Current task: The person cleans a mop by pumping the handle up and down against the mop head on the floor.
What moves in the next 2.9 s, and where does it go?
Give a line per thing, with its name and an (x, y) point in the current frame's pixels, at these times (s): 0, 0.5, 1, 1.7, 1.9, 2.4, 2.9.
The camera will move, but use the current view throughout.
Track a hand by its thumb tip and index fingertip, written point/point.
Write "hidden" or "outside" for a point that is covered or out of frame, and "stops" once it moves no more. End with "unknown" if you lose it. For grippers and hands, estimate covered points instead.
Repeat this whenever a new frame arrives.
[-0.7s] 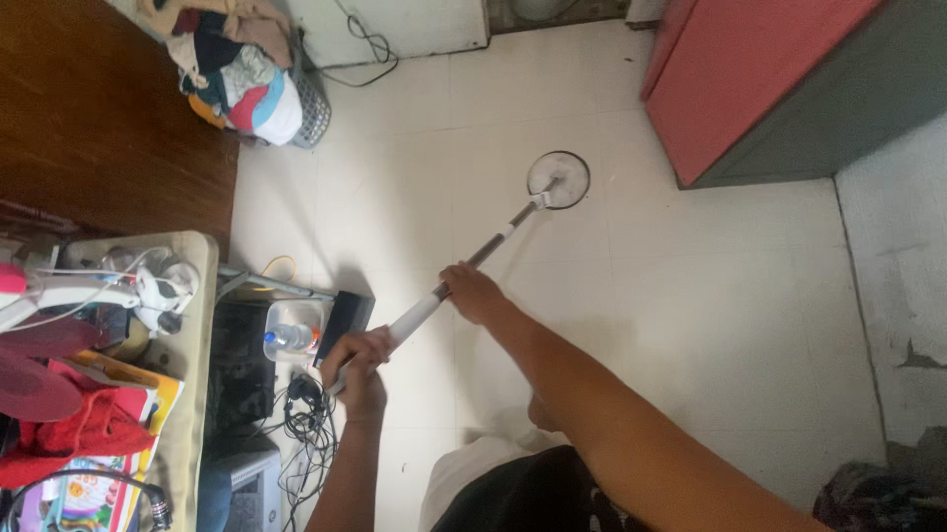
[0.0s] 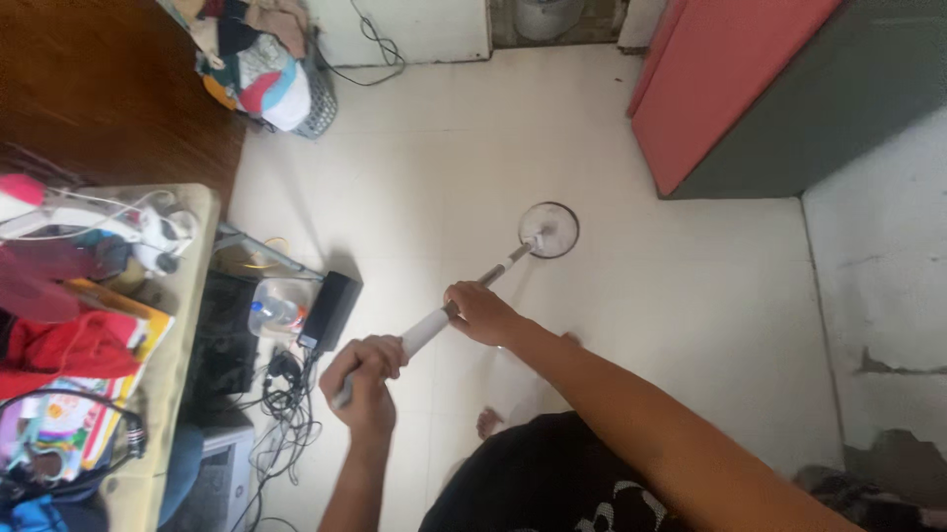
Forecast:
spin mop with round white head: (490, 276) (571, 191) (600, 139) (558, 173) (492, 222) (363, 357) (400, 315)
left hand: (374, 356)/(382, 374) (516, 268)/(525, 279) (519, 192)/(535, 206) (505, 214)/(505, 238) (403, 264)/(413, 284) (279, 423)/(291, 445) (251, 466)/(267, 471)
right hand: (453, 322)/(452, 307) (537, 260)/(530, 225) (541, 211)/(542, 194) (506, 230)/(503, 206) (451, 267)/(444, 244) (381, 363)/(375, 342) (390, 362)/(380, 342)

